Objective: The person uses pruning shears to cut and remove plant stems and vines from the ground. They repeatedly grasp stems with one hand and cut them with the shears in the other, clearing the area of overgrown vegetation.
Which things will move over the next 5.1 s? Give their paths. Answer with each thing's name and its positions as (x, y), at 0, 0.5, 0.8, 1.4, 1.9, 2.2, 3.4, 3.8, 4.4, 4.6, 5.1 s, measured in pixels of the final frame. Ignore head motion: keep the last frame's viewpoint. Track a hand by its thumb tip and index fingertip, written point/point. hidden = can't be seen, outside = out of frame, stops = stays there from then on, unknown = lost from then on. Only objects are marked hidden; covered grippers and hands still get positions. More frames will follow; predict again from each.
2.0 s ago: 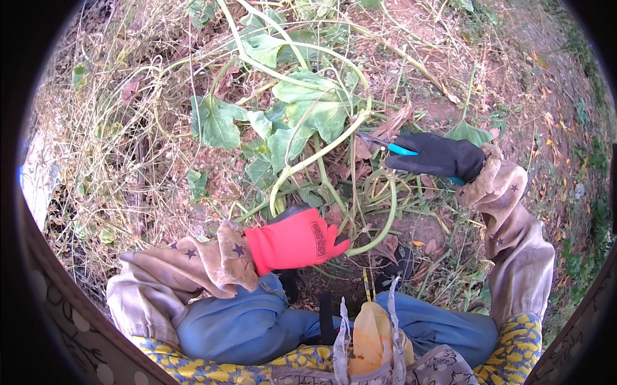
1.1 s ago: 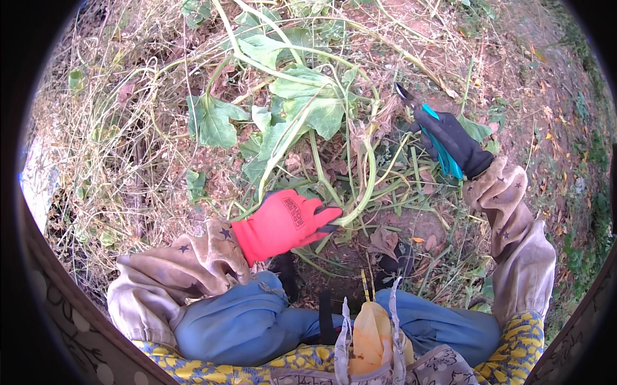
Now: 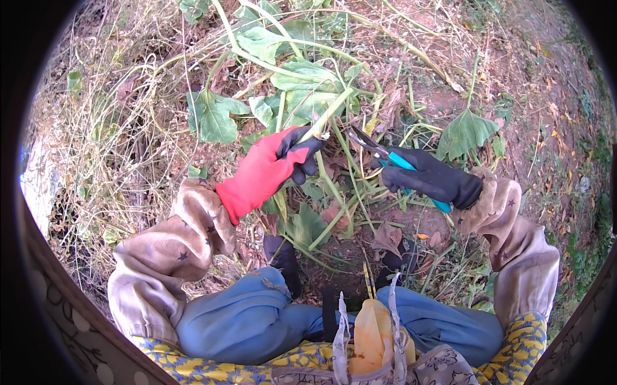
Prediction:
teal-handled pruning shears: (393, 160) (413, 134) (415, 131) (401, 149) (408, 155) (370, 170) (391, 188) (379, 186) (419, 188) (421, 207) (420, 198)
long pale green vine: (282, 108) (267, 121) (268, 124) (276, 134) (292, 166) (287, 159) (323, 168) stops
large pale green leaf: (308, 87) (308, 87) (308, 87) (308, 87) (308, 87) (308, 87) (308, 87) (308, 87) (312, 101) (318, 101) (309, 84)
green leaf with yellow patch: hidden hidden hidden hidden hidden hidden hidden hidden (272, 135) (280, 135) (287, 145)
left hand: (310, 152)/(319, 143) (299, 167)/(305, 131) (313, 183)/(322, 153) (325, 180)/(336, 153) (302, 101)/(317, 102) (315, 102)/(325, 101) (312, 119)/(308, 98) (330, 131)/(333, 117) (257, 76)/(264, 71) (260, 84)/(267, 82) (290, 108)/(294, 105)
right hand: (385, 171)/(378, 167) (418, 125)/(395, 142) (421, 118)/(398, 135) (395, 156)/(389, 165) (396, 172)/(392, 156) (366, 194)/(365, 149) (387, 184)/(390, 210) (375, 165)/(367, 196) (415, 195)/(413, 207) (413, 210)/(423, 226) (412, 202)/(418, 217)

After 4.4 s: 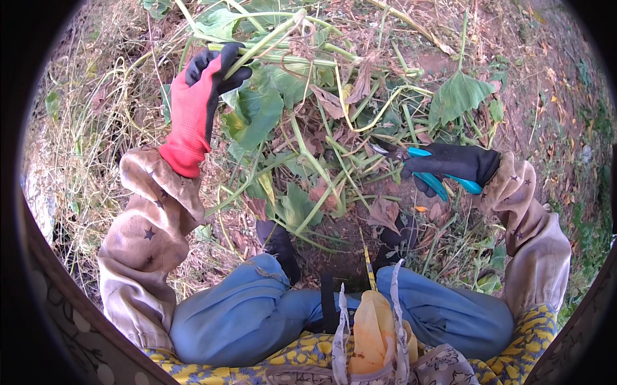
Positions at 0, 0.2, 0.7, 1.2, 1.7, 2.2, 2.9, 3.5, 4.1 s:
teal-handled pruning shears: (415, 158) (418, 179) (417, 169) (406, 179) (410, 183) (424, 163) (406, 161) (504, 103) (415, 161)
forked vine with leaves: (198, 34) (207, 32) stops
large pale green leaf: (280, 72) (290, 73) (279, 56) (289, 65) (293, 66) (291, 66) (288, 53) (292, 61) (292, 61)
green leaf with yellow patch: (251, 116) (262, 114) (271, 123) (260, 113) (264, 112) (264, 112) (253, 97) (275, 105) (275, 105)
left hand: (224, 57)/(234, 51) (231, 65)/(240, 62) (264, 85)/(270, 82) (343, 157)/(344, 137) (337, 161)/(342, 146) (327, 155)/(325, 147) (330, 82)/(339, 84) (309, 138)/(307, 152) (321, 220)/(312, 210)
right hand: (409, 166)/(410, 179) (410, 182)/(422, 200) (408, 174)/(416, 190) (399, 190)/(400, 205) (396, 193)/(409, 209) (417, 157)/(415, 180) (400, 173)/(403, 170) (512, 84)/(498, 91) (408, 163)/(413, 178)

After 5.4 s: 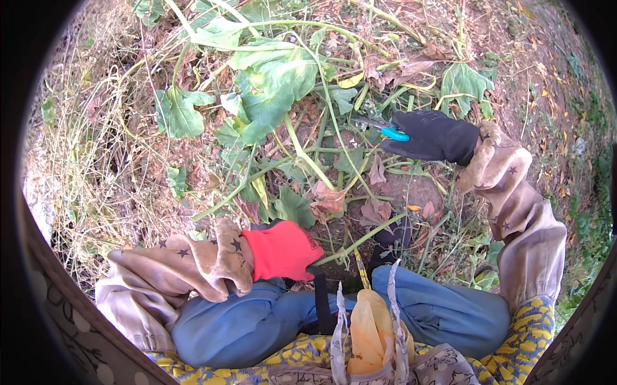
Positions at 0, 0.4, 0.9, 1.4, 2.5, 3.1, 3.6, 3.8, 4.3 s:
teal-handled pruning shears: (390, 133) (372, 145) (413, 111) (413, 81) (354, 90) (403, 57) (376, 66) (435, 67) (361, 158)
long pale green vine: (300, 152) (300, 152) (300, 152) (300, 152) (300, 152) (300, 152) (300, 152) (300, 152) (278, 114)
large pale green leaf: (277, 67) (277, 67) (277, 67) (302, 61) (281, 56) outside outside stops
green leaf with yellow patch: (260, 114) (260, 114) (260, 114) (260, 114) (260, 114) (260, 114) (306, 17) (466, 6) outside
left hand: (308, 277)/(310, 255) (332, 227)/(331, 202) (301, 161)/(301, 163) (295, 157)/(291, 165) (288, 149)/(287, 158) (281, 145)/(283, 154) (274, 142)/(278, 154) (275, 137)/(281, 147) (283, 122)/(294, 125)
right hand: (387, 148)/(403, 133) (368, 157)/(382, 140) (402, 125)/(405, 129) (405, 61)/(403, 80) (344, 103)/(368, 97) (400, 35)/(391, 58) (369, 53)/(363, 80) (436, 43)/(423, 62) (359, 177)/(368, 154)

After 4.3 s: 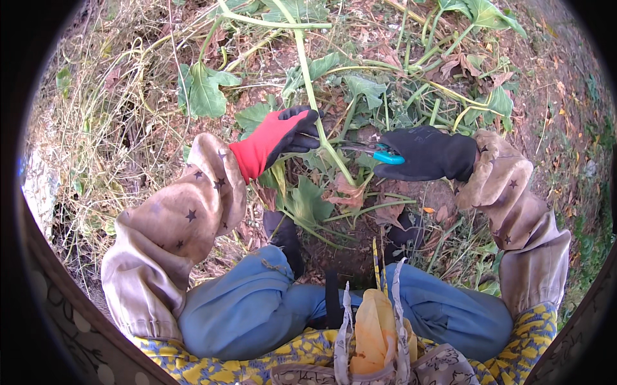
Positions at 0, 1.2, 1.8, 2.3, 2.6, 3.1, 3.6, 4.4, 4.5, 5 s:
teal-handled pruning shears: (384, 155) (360, 122) (359, 143) (351, 158) (384, 126) (337, 100) (347, 118) (352, 143) (350, 142) (357, 154)
long pale green vine: (312, 101) (317, 95) (300, 82) (302, 84) (298, 82) (289, 79) (270, 59) (299, 56) (298, 53) (294, 65)
forked vine with leaves: (228, 14) (228, 14) (228, 14) (228, 14) (228, 14) (228, 14) (223, 39) (271, 37) (271, 36) (270, 41)
left hand: (308, 111)/(317, 115) (322, 123)/(334, 129) (305, 87)/(308, 90) (309, 106)/(313, 110) (309, 118)/(309, 122) (312, 136)/(307, 143) (271, 76)/(286, 74) (308, 105)/(309, 101) (307, 107)/(310, 101) (308, 102)/(310, 105)
right hand: (381, 173)/(390, 151) (352, 138)/(363, 132) (359, 161)/(369, 140) (351, 173)/(359, 149) (376, 141)/(385, 123) (332, 119)/(346, 101) (348, 132)/(359, 110) (353, 152)/(362, 132) (351, 149)/(360, 129) (358, 163)/(364, 144)

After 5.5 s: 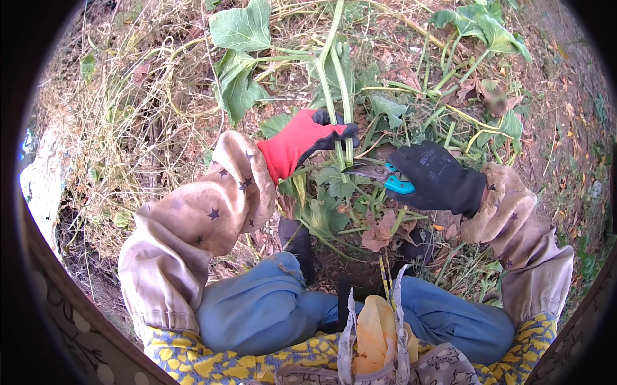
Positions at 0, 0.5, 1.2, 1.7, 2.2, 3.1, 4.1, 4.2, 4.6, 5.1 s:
teal-handled pruning shears: (393, 180) (384, 184) (377, 194) (390, 193) (421, 170) (407, 202) (397, 196) (401, 196) (407, 191) (432, 160)
long pale green vine: (344, 94) (359, 101) (363, 109) (362, 108) (360, 99) (363, 101) (367, 97) (370, 98) (353, 96) (353, 92)
forked vine with leaves: (320, 62) (338, 66) (346, 81) (348, 77) (349, 69) (356, 71) (354, 63) (360, 66) (349, 72) (361, 62)
left hand: (350, 127)/(351, 127) (361, 140)/(361, 138) (357, 157)/(356, 152) (365, 147)/(364, 145) (361, 128)/(363, 133) (355, 128)/(367, 130) (367, 140)/(367, 136) (370, 140)/(369, 136) (372, 147)/(376, 142) (349, 129)/(354, 140)
right hand: (394, 193)/(390, 159) (385, 201)/(384, 171) (372, 207)/(378, 180) (385, 208)/(380, 177) (407, 174)/(404, 173) (404, 173)/(385, 207) (393, 164)/(383, 185) (393, 166)/(380, 187) (402, 158)/(390, 188) (432, 138)/(418, 153)

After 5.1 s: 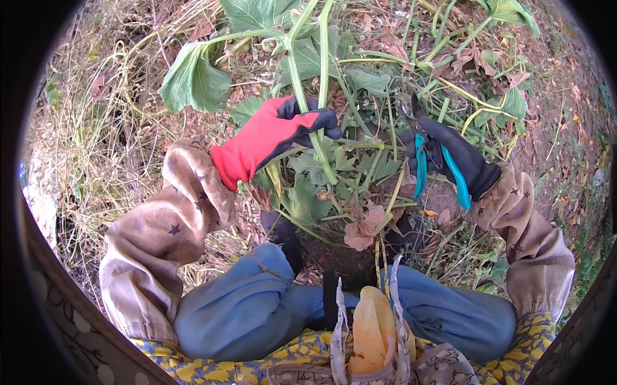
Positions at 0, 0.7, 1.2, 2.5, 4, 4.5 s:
teal-handled pruning shears: (426, 144) (421, 58) (470, 112) (537, 11) (438, 58) (399, 67)
long pale green vine: (325, 67) (355, 50) (394, 86) (366, 50) (338, 84) (325, 84)
forked vine with leaves: (289, 40) (319, 54) (358, 77) (343, 30) (309, 64) (301, 59)
left hand: (321, 113)/(329, 124) (335, 94)/(350, 99) (388, 122)/(391, 118) (354, 92)/(367, 103) (301, 143)/(317, 148) (296, 138)/(315, 142)
right hand: (426, 118)/(410, 135) outside/(382, 2) (527, 26)/(458, 29) (531, 14)/(500, 5) (420, 64)/(430, 87) (384, 86)/(382, 76)

